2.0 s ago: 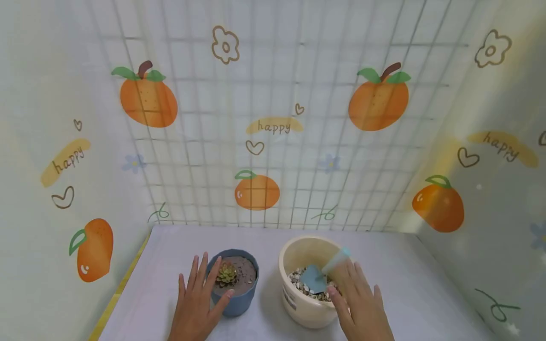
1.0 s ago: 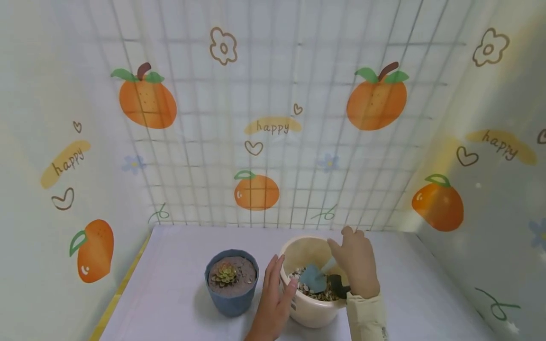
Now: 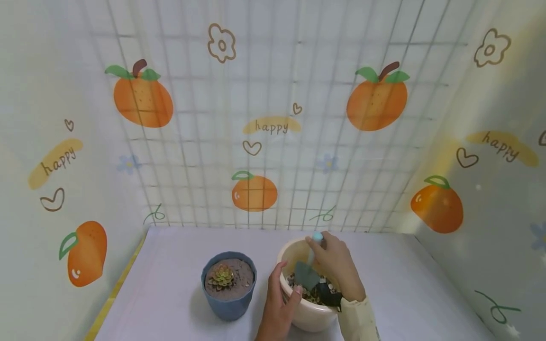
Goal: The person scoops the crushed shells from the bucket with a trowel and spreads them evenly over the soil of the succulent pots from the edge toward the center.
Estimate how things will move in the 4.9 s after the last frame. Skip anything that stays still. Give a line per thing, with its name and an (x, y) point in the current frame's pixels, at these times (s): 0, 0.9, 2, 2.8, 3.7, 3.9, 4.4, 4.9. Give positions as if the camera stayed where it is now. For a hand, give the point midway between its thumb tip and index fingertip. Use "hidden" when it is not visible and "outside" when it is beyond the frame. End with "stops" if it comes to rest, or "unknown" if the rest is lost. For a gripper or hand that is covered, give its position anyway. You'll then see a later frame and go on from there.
light blue plastic trowel: (309, 265) (307, 269) (309, 270) (312, 266) (318, 261) (318, 261) (314, 252) (285, 245)
left hand: (309, 265) (309, 267) (308, 268) (308, 268) (308, 267) (309, 267) (299, 258) (263, 247)
right hand: (327, 236) (323, 244) (327, 237) (343, 227) (357, 224) (358, 224) (352, 214) (323, 209)

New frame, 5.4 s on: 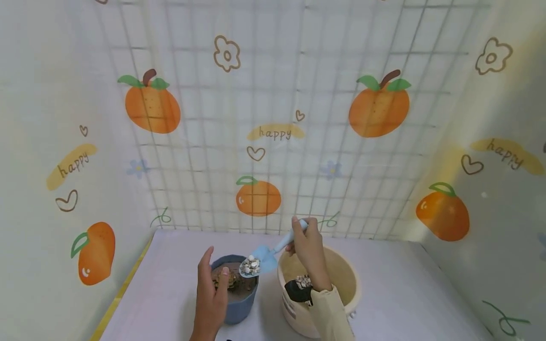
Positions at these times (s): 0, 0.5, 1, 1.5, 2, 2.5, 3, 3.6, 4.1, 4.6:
light blue plastic trowel: (273, 251) (272, 256) (269, 255) (268, 255) (269, 254) (271, 249) (277, 239) (310, 238) (316, 248) (314, 256)
left hand: (239, 250) (234, 263) (234, 268) (233, 268) (233, 268) (233, 268) (238, 254) (275, 250) (295, 260) (306, 266)
right hand: (311, 218) (307, 222) (300, 223) (299, 223) (299, 222) (302, 220) (313, 211) (352, 210) (348, 220) (338, 224)

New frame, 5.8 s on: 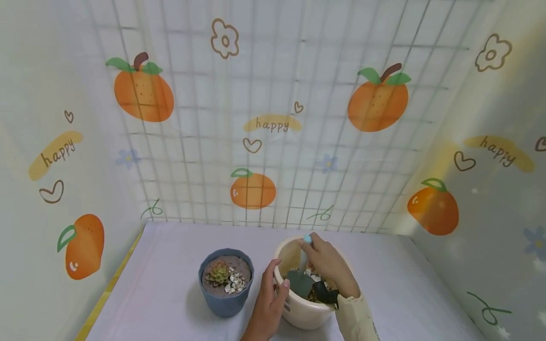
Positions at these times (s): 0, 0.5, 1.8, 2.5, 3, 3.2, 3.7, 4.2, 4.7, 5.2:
light blue plastic trowel: (302, 268) (304, 266) (305, 266) (308, 266) (311, 261) (314, 258) (307, 245) (283, 238) (272, 244) (271, 245)
left hand: (301, 261) (301, 261) (301, 261) (301, 262) (301, 261) (300, 260) (274, 246) (242, 244) (231, 252) (225, 259)
right hand: (318, 241) (324, 232) (331, 226) (339, 224) (344, 219) (347, 217) (343, 210) (319, 206) (308, 211) (306, 212)

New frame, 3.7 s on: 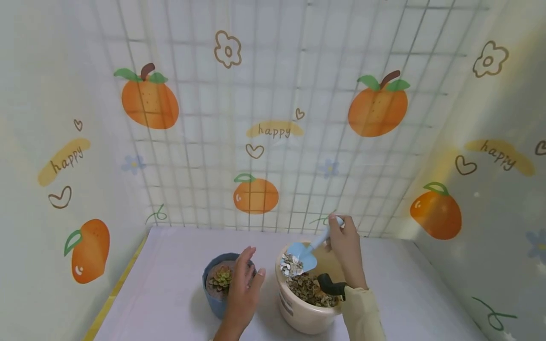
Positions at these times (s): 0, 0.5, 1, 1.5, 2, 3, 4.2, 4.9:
light blue plastic trowel: (310, 249) (286, 242) (275, 248) (274, 249) (273, 250) (272, 246) (268, 240) (282, 229)
left hand: (276, 250) (245, 248) (234, 256) (228, 263) (229, 263) (229, 263) (230, 263) (246, 254)
right hand: (345, 214) (321, 210) (310, 215) (308, 216) (304, 217) (299, 218) (299, 217) (322, 210)

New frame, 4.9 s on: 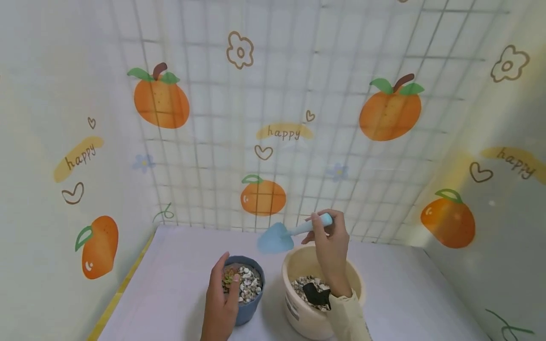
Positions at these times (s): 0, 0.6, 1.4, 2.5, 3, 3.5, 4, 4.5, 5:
light blue plastic trowel: (290, 232) (327, 243) (314, 263) (313, 277) (315, 276) (319, 273) (323, 265) (320, 261) (314, 259)
left hand: (253, 256) (296, 262) (312, 270) (311, 271) (311, 271) (311, 271) (311, 272) (306, 264) (293, 256)
right hand: (331, 213) (371, 221) (331, 239) (330, 253) (334, 239) (351, 231) (361, 228) (360, 226) (356, 224)

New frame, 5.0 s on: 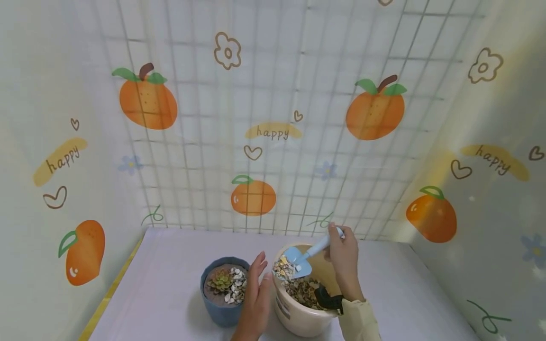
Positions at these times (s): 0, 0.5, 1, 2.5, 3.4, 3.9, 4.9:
light blue plastic trowel: (305, 257) (284, 252) (272, 248) (269, 250) (266, 252) stops
left hand: (283, 255) (250, 251) (231, 255) (230, 267) unknown
right hand: (344, 222) (325, 219) (312, 216) (306, 221) (303, 222) stops

